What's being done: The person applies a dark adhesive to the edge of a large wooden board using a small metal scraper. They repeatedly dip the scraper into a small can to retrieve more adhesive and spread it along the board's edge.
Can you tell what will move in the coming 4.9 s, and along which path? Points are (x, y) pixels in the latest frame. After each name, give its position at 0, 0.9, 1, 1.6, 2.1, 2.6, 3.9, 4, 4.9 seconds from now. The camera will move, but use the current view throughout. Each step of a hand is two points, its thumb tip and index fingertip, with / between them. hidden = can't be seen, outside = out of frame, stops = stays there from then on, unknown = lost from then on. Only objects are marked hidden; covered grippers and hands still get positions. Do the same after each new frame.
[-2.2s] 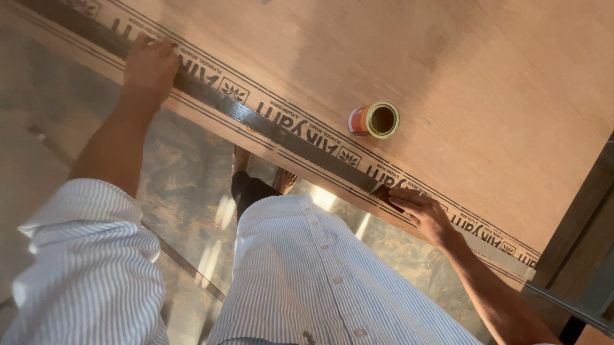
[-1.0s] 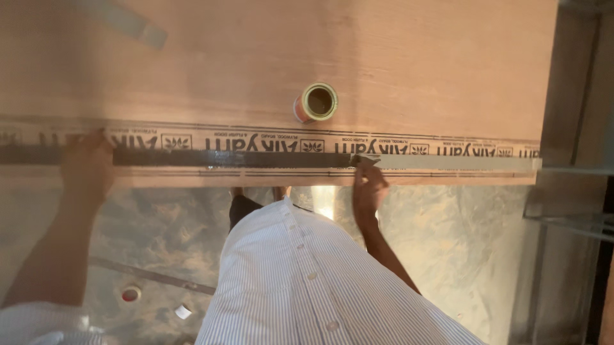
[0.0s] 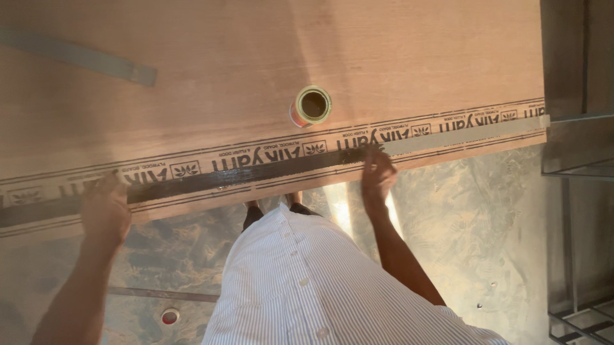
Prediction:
small metal scraper: (372, 151) (306, 168) (315, 164) (239, 174) (193, 186) (210, 182) (179, 183) (170, 184) (114, 191)
left hand: (124, 185)/(121, 182) (104, 191)/(108, 193) (101, 192)/(104, 189) (85, 198)/(88, 191) (82, 203)/(85, 190) (83, 200)/(84, 189) (89, 199)/(91, 191) (89, 199)/(92, 192) (85, 198)/(86, 188)
right hand: (370, 151)/(368, 151) (310, 171)/(308, 170) (314, 169)/(315, 169) (235, 178)/(238, 170) (195, 199)/(195, 186) (215, 196)/(210, 183) (194, 197)/(184, 184) (186, 195)/(172, 183) (129, 196)/(114, 193)

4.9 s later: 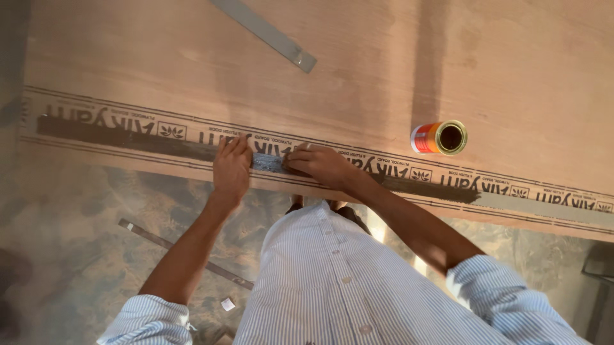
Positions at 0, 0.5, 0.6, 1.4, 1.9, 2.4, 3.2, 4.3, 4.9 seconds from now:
small metal scraper: (288, 163) (317, 169) (299, 165) (297, 167) (309, 169) (325, 172) (454, 141) (467, 151) (335, 172)
left hand: (244, 158)/(247, 148) (244, 153)/(247, 149) (244, 153)/(246, 146) (244, 153)/(246, 146) (242, 154)/(244, 146) (238, 155)/(242, 149) (240, 160)/(242, 159) (241, 157)/(247, 151) (243, 156)/(246, 151)
right hand: (300, 172)/(287, 164) (331, 178)/(316, 171) (318, 175)/(301, 170) (317, 174)/(302, 170) (316, 177)/(307, 175) (335, 179)/(322, 177) (455, 148)/(457, 146) (470, 162)/(462, 163) (339, 172)/(333, 164)

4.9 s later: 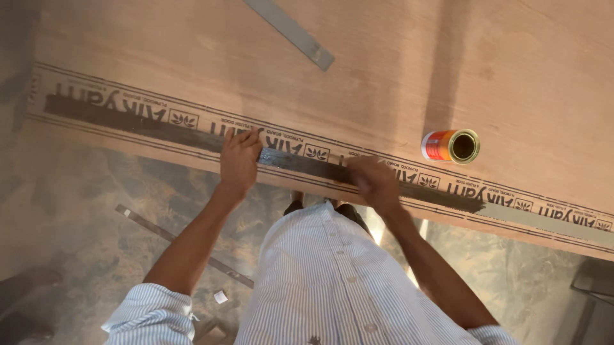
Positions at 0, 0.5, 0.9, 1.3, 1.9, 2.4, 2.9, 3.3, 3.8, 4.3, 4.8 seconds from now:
small metal scraper: (349, 171) (313, 182) (327, 187) (315, 169) (315, 186) (309, 182) (287, 174) (298, 180) (334, 188) (379, 201) (426, 211)
left hand: (255, 149)/(259, 144) (252, 148)/(255, 143) (251, 149)/(255, 144) (252, 149)/(256, 144) (251, 149)/(255, 142) (251, 149)/(254, 143) (250, 148)/(254, 143) (248, 149)/(252, 144) (250, 150)/(255, 144) (254, 160)/(259, 148) (258, 163)/(268, 152)
right hand: (352, 171)/(347, 162) (317, 199)/(312, 191) (332, 205)/(328, 198) (322, 181)/(319, 171) (323, 195)/(320, 182) (318, 192)/(314, 179) (292, 186)/(288, 175) (308, 186)/(301, 176) (351, 195)/(342, 186) (394, 210)/(387, 199) (437, 218)/(428, 210)

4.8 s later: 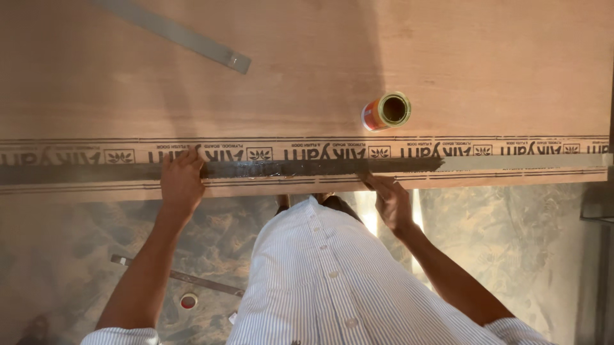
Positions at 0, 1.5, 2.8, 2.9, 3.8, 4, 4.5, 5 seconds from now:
small metal scraper: (365, 175) (339, 169) (494, 166) (500, 149) (432, 96) (429, 97) (439, 89) (480, 84)
small orange adhesive can: (387, 111) (387, 111) (387, 111) (387, 111) (387, 111) (387, 111) (389, 112) (401, 107)
left hand: (193, 174)/(201, 161) (210, 171)/(215, 160) (228, 170)/(232, 155) (217, 172)/(224, 155) (361, 163)/(350, 139) (393, 148)/(380, 124) (426, 121)/(415, 86) (454, 119)/(442, 84)
right hand: (377, 179)/(366, 175) (351, 178)/(342, 172) (515, 178)/(507, 167) (518, 158)/(516, 151) (444, 97)/(439, 96) (438, 99)/(436, 96) (447, 94)/(445, 88) (479, 86)/(477, 82)

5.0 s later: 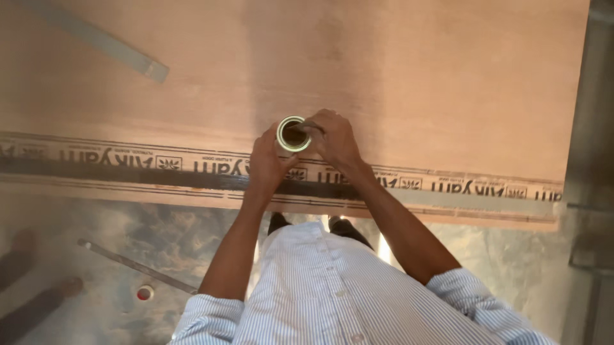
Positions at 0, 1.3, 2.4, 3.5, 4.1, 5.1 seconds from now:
small metal scraper: (307, 127) (409, 192) (406, 205) (461, 213) (498, 213) (385, 188)
left hand: (299, 158)/(280, 122) (300, 166)/(261, 143) (333, 208)/(333, 187) (338, 205)/(340, 189) (334, 204)/(336, 188) (337, 190)/(341, 179)
right hand: (306, 129)/(304, 125) (403, 191)/(399, 187) (425, 220)/(410, 209) (467, 216)/(480, 219) (505, 217)/(517, 207) (385, 190)/(368, 184)

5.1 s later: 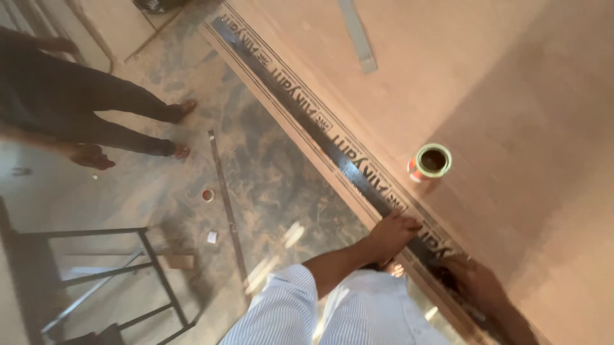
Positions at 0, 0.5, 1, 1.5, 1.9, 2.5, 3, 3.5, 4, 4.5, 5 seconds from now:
small metal scraper: (448, 276) (438, 272) (431, 274) (438, 283) (426, 269) (459, 311) outside outside outside outside outside
left hand: (407, 239)/(417, 235) (389, 236)/(400, 235) (393, 234)/(403, 232) (396, 235)/(406, 234) (397, 235)/(406, 234) (395, 237)/(404, 235) (395, 237)/(406, 238) (396, 238)/(404, 240) (395, 243)/(406, 242) (389, 258)/(406, 251) (390, 252)/(400, 247)
right hand: (447, 277)/(436, 260) (442, 269)/(437, 261) (441, 285)/(431, 275) (446, 291)/(435, 283) (434, 276)/(425, 268) (468, 321)/(456, 306) outside outside outside outside outside

